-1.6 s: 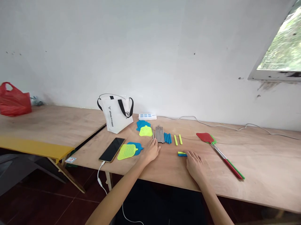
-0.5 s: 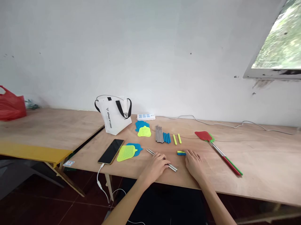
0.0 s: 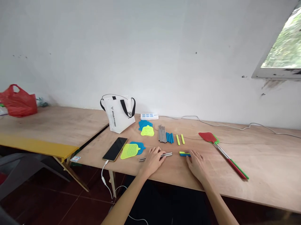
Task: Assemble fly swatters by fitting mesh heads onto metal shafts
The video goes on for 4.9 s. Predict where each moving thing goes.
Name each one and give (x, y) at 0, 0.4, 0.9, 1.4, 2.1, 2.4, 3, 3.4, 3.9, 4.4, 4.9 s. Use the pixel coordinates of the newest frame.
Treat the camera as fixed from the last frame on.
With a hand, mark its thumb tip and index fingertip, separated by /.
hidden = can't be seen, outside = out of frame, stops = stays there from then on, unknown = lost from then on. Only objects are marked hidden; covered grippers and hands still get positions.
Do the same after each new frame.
blue handle grip: (185, 155) (183, 156) (179, 158) (172, 161) stops
yellow handle grip: (183, 153) (182, 152) (186, 154) (190, 156) (190, 156) (184, 157) (185, 157) (180, 156) (183, 155) (181, 155) (171, 158)
left hand: (165, 156)/(166, 154) (166, 158)/(165, 158) (167, 158)/(165, 159) (168, 161)/(167, 161) (169, 161)/(168, 160) (165, 155)/(162, 156) (165, 154)/(160, 159) (164, 153)/(162, 158) (165, 153)/(161, 159) (165, 154)/(162, 158) (167, 157)/(166, 156)
right hand: (188, 156)/(185, 154) (185, 157)/(182, 155) (181, 159)/(178, 159) (174, 161)/(171, 162) (173, 162)/(169, 162) (183, 156)/(180, 156) (185, 157)/(183, 157) (182, 157)/(180, 158) (184, 156)/(181, 155) (185, 157)/(181, 156) (175, 160)/(170, 158)

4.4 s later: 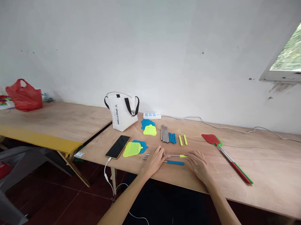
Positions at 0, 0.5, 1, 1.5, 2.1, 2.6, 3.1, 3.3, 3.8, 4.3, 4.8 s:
yellow mesh swatter head: (132, 149) (132, 149) (132, 149) (132, 149) (132, 149) (132, 149) (137, 148) (150, 153) (152, 154) (152, 144) (152, 140)
telescopic metal shaft: (164, 162) (164, 162) (163, 161) (169, 156) (170, 155) (169, 155) (165, 156) (166, 159) (168, 159) (167, 157) (169, 157)
blue handle grip: (175, 162) (175, 162) (177, 163) (182, 158) (182, 157) (182, 158) (181, 163) (179, 165) (180, 163) (183, 160) (183, 163)
yellow handle grip: (185, 156) (175, 158) (177, 160) (181, 154) (182, 154) (182, 154) (188, 156) (188, 156) (188, 156) (189, 157) (195, 163)
left hand: (168, 154)/(164, 157) (170, 157)/(168, 156) (170, 160)/(167, 160) (163, 156)/(166, 156) (164, 156)/(166, 155) (162, 156)/(165, 150) (143, 157)/(145, 148) (144, 158)/(147, 146) (152, 160)/(149, 148) (152, 143)/(152, 139) (152, 139)/(151, 134)
right hand: (188, 158)/(183, 157) (177, 160)/(172, 158) (176, 163)/(172, 161) (186, 159)/(182, 158) (186, 159)/(182, 157) (182, 159)/(181, 157) (178, 162)/(175, 159) (174, 163)/(172, 161) (176, 161)/(173, 161) (179, 157)/(179, 155) (177, 160)/(177, 161)

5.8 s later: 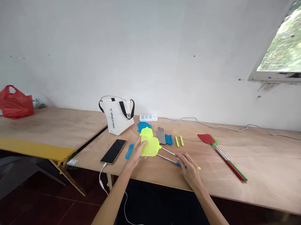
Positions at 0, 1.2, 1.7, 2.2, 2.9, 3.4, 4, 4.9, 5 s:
yellow mesh swatter head: (150, 146) (157, 154) (151, 150) (146, 150) (145, 148) stops
blue mesh swatter head: (131, 151) (131, 151) (131, 151) (131, 151) (134, 158) (123, 154) (149, 149) (147, 150) (147, 150)
telescopic metal shaft: (169, 152) (172, 162) (169, 156) (165, 150) stops
blue handle grip: (180, 164) (180, 164) (180, 164) (190, 167) (190, 167) (190, 167) (196, 168) (197, 172) (198, 172)
yellow handle grip: (195, 166) (204, 175) (196, 165) (181, 150) stops
left hand: (149, 140)/(149, 137) (162, 150)/(161, 146) (155, 145)/(154, 142) (144, 147)/(144, 141) (138, 162)/(136, 155) (126, 150)/(127, 146) (151, 138)/(151, 142) (152, 142)/(148, 147) (152, 142)/(148, 149)
right hand: (179, 159)/(174, 154) (178, 163)/(173, 164) (174, 162)/(171, 156) (172, 162)/(170, 162) (172, 162)/(171, 163) (172, 162)/(171, 164) (177, 161)/(172, 155) (175, 162)/(171, 158) (176, 162)/(172, 158)

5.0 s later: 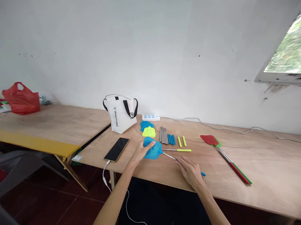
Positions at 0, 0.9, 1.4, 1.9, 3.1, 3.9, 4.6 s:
blue mesh swatter head: (152, 149) (162, 156) (156, 154) (149, 156) (149, 154) (148, 154) (151, 158)
telescopic metal shaft: (170, 156) (175, 162) (173, 161) (168, 157) (167, 155) (167, 155) (172, 157)
blue handle grip: (201, 173) (205, 174) (200, 172) (185, 159) (184, 156) (184, 157) (186, 158)
left hand: (155, 141)/(151, 148) (165, 148)/(159, 155) (160, 148)/(154, 150) (152, 149)/(150, 148) (150, 148)/(150, 146) (150, 148)/(151, 146) (152, 150)/(153, 147)
right hand: (178, 162)/(174, 158) (177, 163)/(174, 163) (175, 163)/(172, 159) (182, 160)/(177, 157) (177, 161)/(174, 161) (188, 160)/(188, 152) (185, 160)/(182, 152)

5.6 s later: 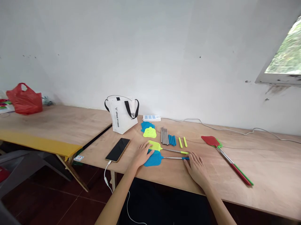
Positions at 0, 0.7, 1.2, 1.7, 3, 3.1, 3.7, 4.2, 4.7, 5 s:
blue mesh swatter head: (153, 158) (154, 155) (154, 155) (154, 155) (153, 155) (153, 153) (148, 152) (142, 148) (146, 152) (140, 148)
telescopic metal shaft: (173, 158) (173, 157) (173, 157) (173, 157) (173, 157) (173, 155) (174, 159) (176, 155) (182, 158) (183, 155)
blue handle grip: (188, 159) (188, 159) (188, 159) (187, 159) (188, 159) (188, 158) (201, 159) (214, 160) hidden hidden
left hand: (154, 150)/(154, 146) (151, 149)/(154, 146) (152, 149)/(153, 146) (152, 149)/(153, 146) (156, 149)/(157, 146) (161, 151)/(161, 147) (167, 157)/(163, 160) (160, 152)/(158, 155) (168, 156)/(163, 159) (161, 152)/(157, 157)
right hand: (185, 160)/(185, 156) (185, 160)/(185, 156) (186, 160)/(185, 157) (186, 160)/(185, 156) (185, 159)/(184, 160) (186, 159)/(185, 160) (181, 161)/(179, 159) (193, 157)/(192, 158) (199, 159)/(198, 161) (207, 160)/(205, 160)

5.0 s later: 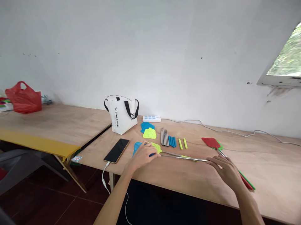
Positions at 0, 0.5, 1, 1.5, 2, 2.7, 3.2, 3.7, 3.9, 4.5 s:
blue mesh swatter head: (140, 149) (139, 152) (138, 151) (145, 156) (149, 160) (147, 160) (140, 156) (135, 151) (133, 149) (139, 154)
telescopic metal shaft: (183, 157) (186, 159) (186, 159) (179, 162) (174, 165) (176, 164) (188, 160) (186, 158) (184, 157) (177, 161)
blue handle grip: hidden hidden hidden (214, 163) (200, 167) (204, 165) (215, 165) (227, 164) (232, 164) (211, 164)
left hand: (161, 154)/(157, 159) (160, 156)/(154, 159) (161, 156)/(154, 158) (170, 162)/(162, 164) (173, 167)/(164, 167) (168, 165)/(160, 165) (162, 159)/(155, 161) (158, 155)/(156, 158) (156, 152)/(155, 157) (164, 158)/(161, 163)
right hand: (208, 163)/(205, 162) (213, 164)/(211, 162) (212, 163)/(209, 162) (193, 162)/(191, 165) (178, 164)/(177, 169) (183, 164)/(181, 165) (218, 165)/(215, 162) (215, 164)/(212, 162) (210, 163)/(207, 162) (190, 163)/(188, 164)

